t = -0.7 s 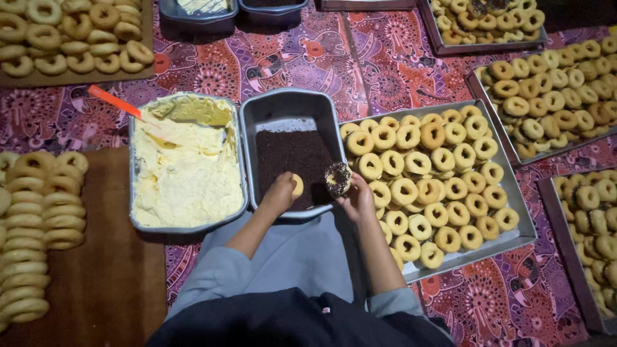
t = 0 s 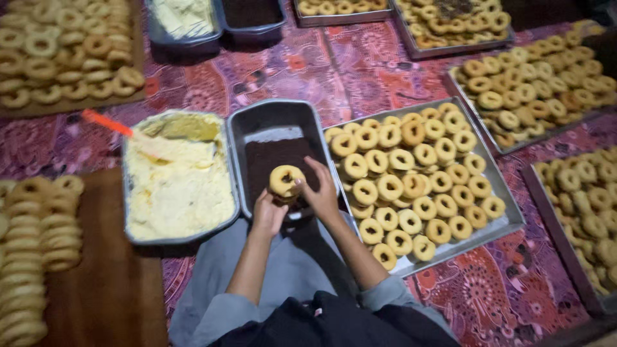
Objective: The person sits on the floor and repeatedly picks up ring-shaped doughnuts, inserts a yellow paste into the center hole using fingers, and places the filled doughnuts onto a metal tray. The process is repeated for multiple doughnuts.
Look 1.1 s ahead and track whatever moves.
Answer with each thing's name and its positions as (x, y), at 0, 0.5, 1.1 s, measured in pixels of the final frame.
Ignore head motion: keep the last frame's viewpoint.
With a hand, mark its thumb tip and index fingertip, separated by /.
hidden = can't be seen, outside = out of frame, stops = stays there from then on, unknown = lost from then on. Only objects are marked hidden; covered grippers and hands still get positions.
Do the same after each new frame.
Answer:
ring doughnut with chocolate sprinkles: (286, 180) (438, 179) hidden
golden ring doughnut: (282, 195) (429, 193) hidden
left hand: (275, 186)/(281, 178) (248, 201)/(239, 206) (156, 261)/(180, 257)
right hand: (298, 180)/(304, 162) (448, 184)/(442, 182) (459, 174)/(490, 175)

